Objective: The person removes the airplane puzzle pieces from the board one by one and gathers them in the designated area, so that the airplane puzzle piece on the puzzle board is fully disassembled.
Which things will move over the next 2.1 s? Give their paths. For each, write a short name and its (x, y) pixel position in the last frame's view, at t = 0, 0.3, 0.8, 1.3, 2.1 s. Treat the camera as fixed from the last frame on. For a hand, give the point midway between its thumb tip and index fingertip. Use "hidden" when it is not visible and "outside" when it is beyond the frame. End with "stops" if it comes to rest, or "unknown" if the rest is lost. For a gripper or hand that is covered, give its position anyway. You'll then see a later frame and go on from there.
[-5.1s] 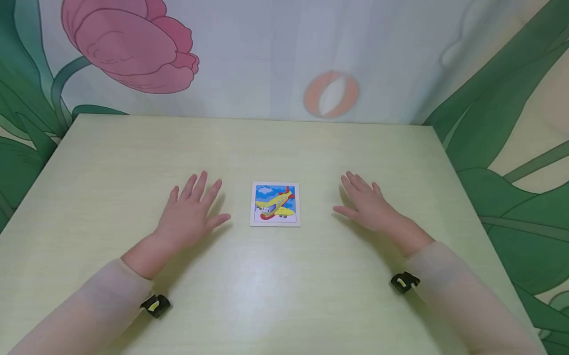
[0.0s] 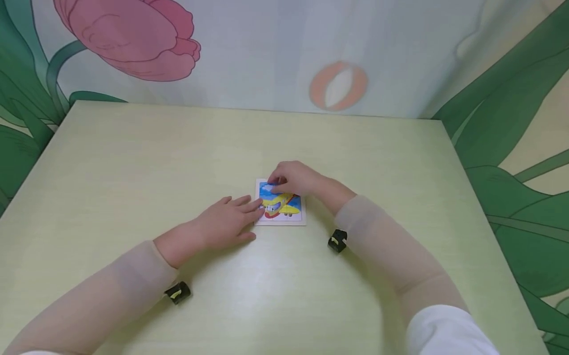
left hand: (263, 221) (263, 217) (261, 212) (263, 213) (258, 184)
right hand: (270, 188) (268, 188) (272, 183) (277, 177) (271, 175)

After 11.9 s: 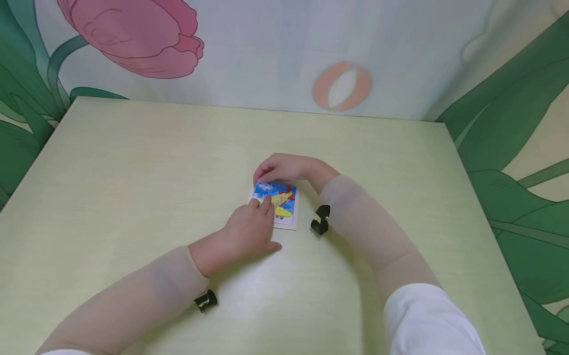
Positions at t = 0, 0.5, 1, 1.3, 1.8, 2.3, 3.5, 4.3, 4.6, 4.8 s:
blue corner puzzle piece with cloud: (262, 187) (262, 186) (264, 186) (262, 189) (263, 190) (263, 187) (264, 188) (273, 183) (282, 181) (289, 182)
right hand: (259, 182) (260, 186) (260, 184) (258, 182) (259, 182) (263, 182) (260, 178) (273, 175) (282, 174) (288, 174)

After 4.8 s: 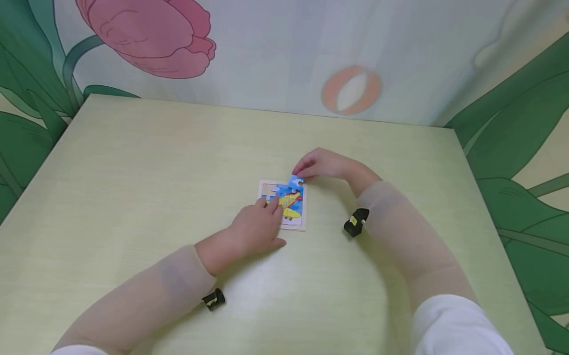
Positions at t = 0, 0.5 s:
blue corner puzzle piece with cloud: (296, 183) (314, 187)
right hand: (295, 176) (312, 179)

